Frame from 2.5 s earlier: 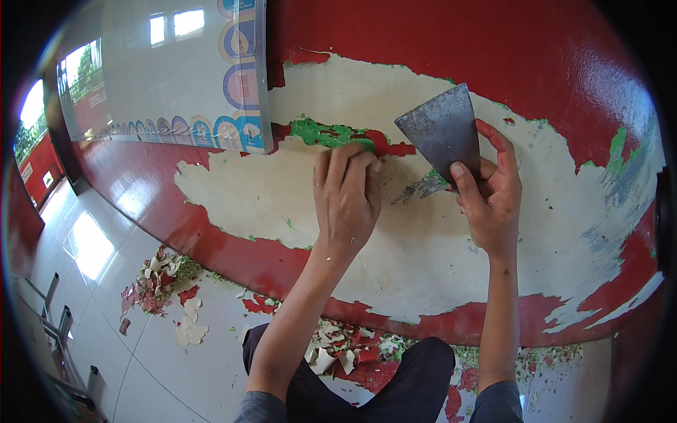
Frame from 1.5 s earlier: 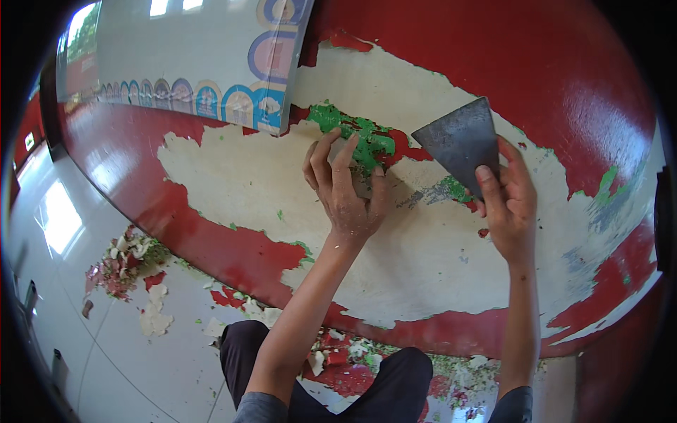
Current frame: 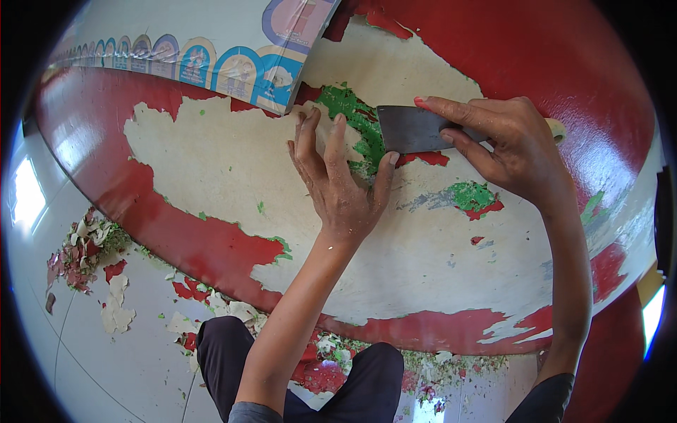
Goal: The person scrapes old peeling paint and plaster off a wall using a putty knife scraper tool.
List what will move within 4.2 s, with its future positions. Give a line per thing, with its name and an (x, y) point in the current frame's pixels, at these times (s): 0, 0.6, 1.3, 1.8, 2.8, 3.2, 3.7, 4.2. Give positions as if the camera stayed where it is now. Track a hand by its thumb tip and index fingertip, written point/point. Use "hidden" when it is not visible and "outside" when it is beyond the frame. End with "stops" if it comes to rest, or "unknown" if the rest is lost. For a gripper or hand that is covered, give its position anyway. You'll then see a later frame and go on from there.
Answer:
metal putty knife scraper: (425, 129) (428, 123) (426, 134) (432, 123) (437, 126) (421, 134) (395, 126) (391, 128)
left hand: (393, 154)/(342, 115) (401, 164)/(350, 116) (391, 157)/(344, 117) (398, 169)/(364, 124) (406, 176)/(382, 133) (399, 168)/(359, 125) (398, 168)/(353, 126) (396, 161)/(340, 120)
right hand: (456, 133)/(427, 107) (460, 129)/(432, 97) (451, 137)/(423, 109) (460, 127)/(436, 95) (466, 133)/(445, 97) (458, 136)/(425, 111) (424, 112)/(384, 101) (411, 122)/(379, 99)

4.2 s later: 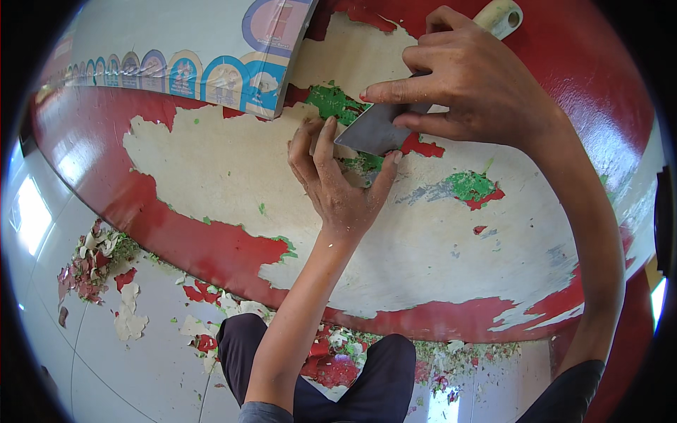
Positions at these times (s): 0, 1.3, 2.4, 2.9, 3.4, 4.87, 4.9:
metal putty knife scraper: (383, 124) (441, 185) (367, 172) stops
left hand: (392, 155)/(332, 118) (367, 175)/(370, 165) (345, 167)/(384, 118) (337, 173)/(386, 125) (343, 180)/(380, 116) (347, 185)/(381, 114) (347, 184)/(382, 114)
right hand: (403, 115)/(367, 96) (455, 197)/(465, 174) (368, 191)/(384, 168) (367, 190)/(386, 167) (367, 191)/(386, 169) (373, 190)/(390, 167) (373, 190)/(390, 167)

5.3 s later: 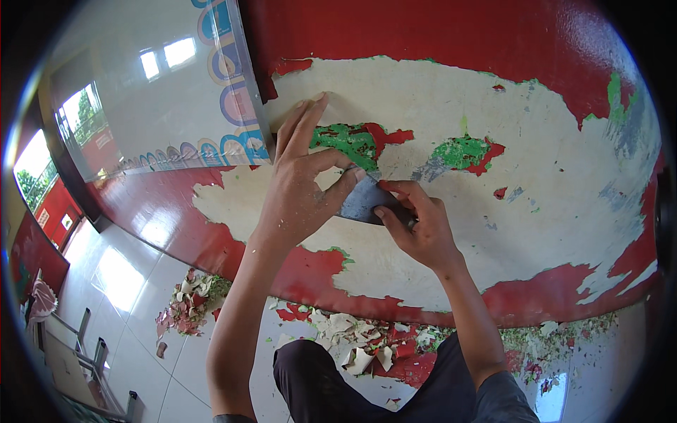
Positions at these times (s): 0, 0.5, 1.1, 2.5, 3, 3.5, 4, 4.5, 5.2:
metal putty knife scraper: (370, 201) (385, 197) (464, 145) (441, 87) (421, 129) (457, 112) (467, 107) (480, 114) (429, 149)
left hand: (352, 174)/(347, 161) (373, 159)/(372, 156) (393, 163)/(366, 124) (384, 176)/(371, 139) (377, 179)/(366, 142) stops
right hand: (381, 210)/(384, 185) (393, 211)/(396, 183) (477, 161)/(485, 122) (476, 102)/(447, 62) (463, 134)/(422, 106) (491, 132)/(465, 95) (492, 129)/(474, 86) (497, 137)/(501, 105) (457, 162)/(445, 123)

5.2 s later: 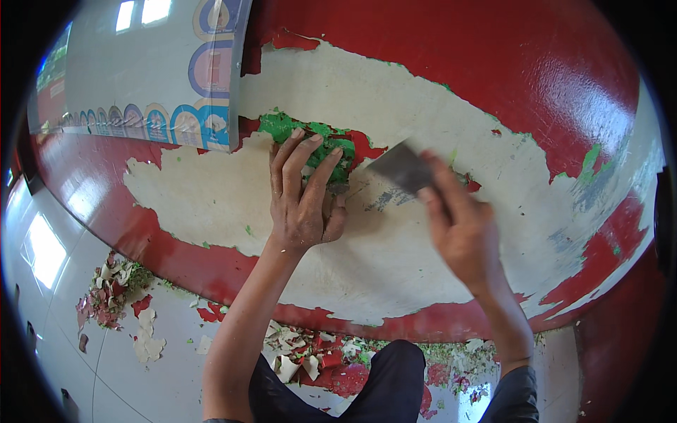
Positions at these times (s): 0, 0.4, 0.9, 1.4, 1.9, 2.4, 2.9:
metal putty knife scraper: (408, 171) (410, 170) (403, 170) (416, 179) (451, 175) (452, 174) (414, 183)
right hand: (433, 190)/(434, 149) (439, 188)/(437, 148) (428, 190)/(427, 149) (433, 203)/(440, 169) (456, 196)/(472, 165) (453, 195)/(472, 166) (426, 203)/(436, 171)

